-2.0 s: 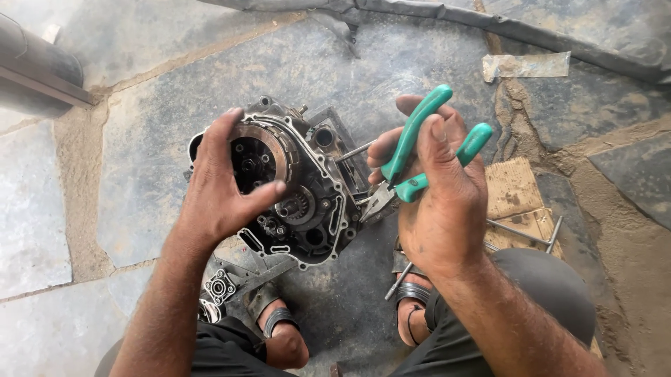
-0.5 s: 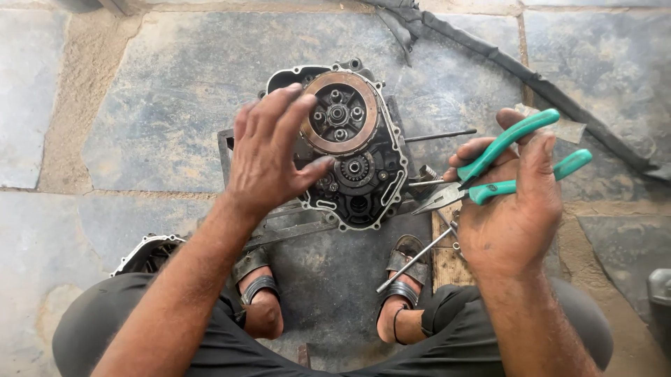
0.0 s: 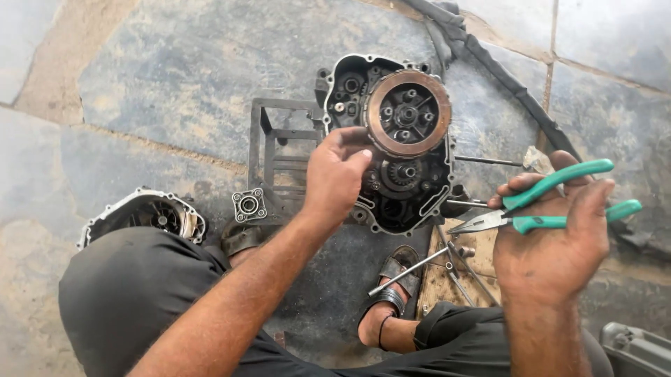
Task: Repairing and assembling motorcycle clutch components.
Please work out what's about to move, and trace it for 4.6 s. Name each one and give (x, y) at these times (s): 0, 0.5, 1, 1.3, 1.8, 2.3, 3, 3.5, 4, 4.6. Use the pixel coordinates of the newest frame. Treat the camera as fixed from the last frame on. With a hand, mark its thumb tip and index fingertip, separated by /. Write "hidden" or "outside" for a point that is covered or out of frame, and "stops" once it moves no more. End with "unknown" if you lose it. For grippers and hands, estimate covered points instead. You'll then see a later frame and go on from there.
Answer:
green-handled needle-nose pliers: (529, 212) (495, 198) (479, 193) (482, 196) (489, 201) (508, 206) (544, 200) (521, 208) (530, 183) (520, 187)
left hand: (368, 150)/(367, 132) (373, 182)/(365, 131) (381, 183)/(364, 133) (378, 172)/(376, 133) (372, 154)/(374, 137) (378, 150)/(369, 141) (392, 148)/(377, 119) (394, 154)/(381, 118) (398, 170)/(386, 125) (389, 197)/(391, 128)
right hand: (612, 191)/(553, 169) (568, 168)/(514, 159) (544, 156)/(496, 148) (546, 159)/(498, 150) (562, 166)/(507, 154) (599, 177)/(534, 153) (638, 182)/(575, 150) (580, 171)/(547, 147) (619, 164)/(576, 134) (606, 159)/(567, 142)

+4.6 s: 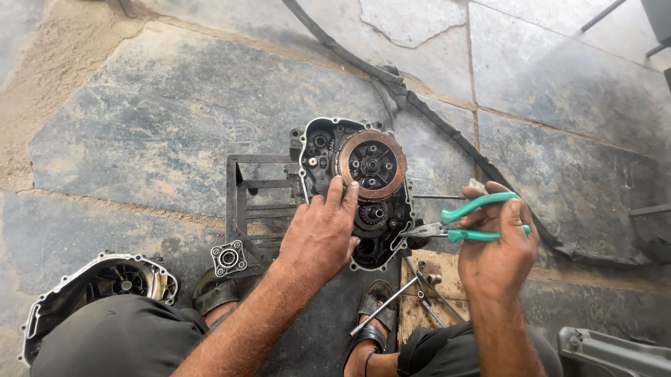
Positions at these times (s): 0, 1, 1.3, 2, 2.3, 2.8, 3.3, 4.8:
green-handled needle-nose pliers: (461, 225) (443, 174) (428, 180) (423, 174) (425, 178) (425, 184) (425, 169) (415, 139)
left hand: (354, 242)/(350, 181) (356, 204)/(344, 122) (358, 209)/(351, 127) (375, 192)/(361, 133) (370, 181)/(363, 134) (366, 177)/(366, 133) (367, 174)/(377, 159) (355, 156)/(348, 119)
right hand: (519, 200)/(490, 187) (510, 179)/(520, 137) (480, 196)/(501, 162) (492, 199)/(470, 153) (492, 203)/(479, 158) (482, 217)/(476, 169) (496, 200)/(479, 145) (466, 120)/(442, 79)

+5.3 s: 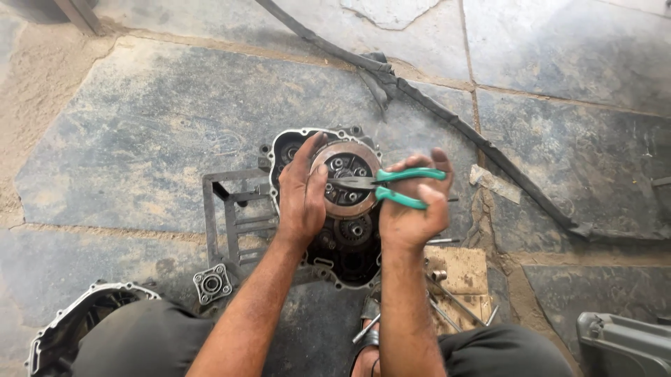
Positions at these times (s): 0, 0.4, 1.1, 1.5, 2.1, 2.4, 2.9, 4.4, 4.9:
green-handled needle-nose pliers: (388, 185) (475, 208) (523, 267) (516, 286) (496, 274) (496, 272) (502, 268) hidden hidden
left hand: (321, 169)/(319, 133) (333, 173)/(322, 135) (356, 234)/(324, 143) (349, 229)/(312, 140) (354, 228)/(315, 142) (356, 222)/(315, 144) (359, 216)/(313, 138) unknown
right hand: (422, 187)/(435, 148) (544, 216)/(556, 175) (597, 260)/(599, 220) (592, 282)/(594, 239) (573, 267)/(565, 219) (575, 263)/(567, 218) (580, 262)/(573, 216) unknown

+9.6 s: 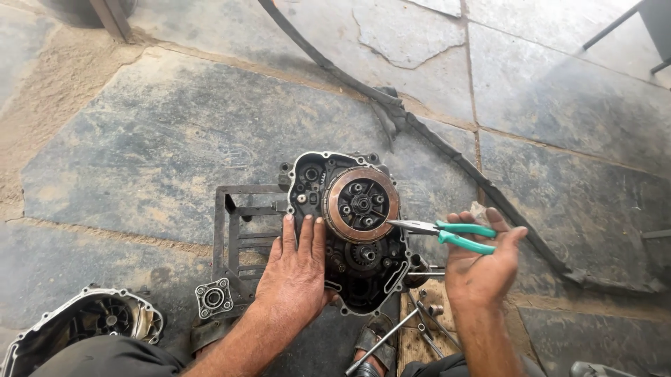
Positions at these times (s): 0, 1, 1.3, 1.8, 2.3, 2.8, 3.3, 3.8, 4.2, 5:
left hand: (336, 297)/(313, 224) (339, 296)/(313, 225) (337, 295)/(314, 224) (339, 295)/(314, 223) (339, 296)/(313, 224) (339, 295)/(314, 223) (339, 297)/(314, 223) (341, 297)/(316, 224) (324, 280)/(307, 199) (357, 266)/(332, 171)
right hand: (526, 234)/(485, 211) (516, 226)/(477, 209) (521, 230)/(476, 210) (521, 227)/(477, 208) (519, 226)/(474, 208) (519, 225)/(474, 207) (518, 225)/(474, 205) (516, 221)/(474, 203) (525, 229)/(485, 209) (526, 233)/(485, 212)

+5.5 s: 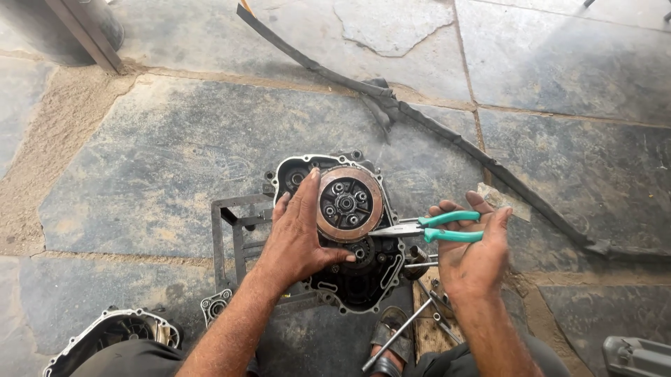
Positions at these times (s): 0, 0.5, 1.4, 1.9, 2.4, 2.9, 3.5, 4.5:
left hand: (352, 266)/(316, 175) (352, 269)/(317, 173) (350, 255)/(315, 170) (348, 240)/(335, 174) (340, 228)/(331, 184) (344, 234)/(336, 197) (335, 228)/(347, 195) (339, 236)/(332, 187)
right hand: (511, 213)/(469, 196) (510, 213)/(466, 197) (512, 212)/(469, 195) (520, 213)/(475, 194) (530, 215)/(484, 196) (518, 207)/(472, 191) (520, 205)/(475, 189) (513, 202)/(469, 185)

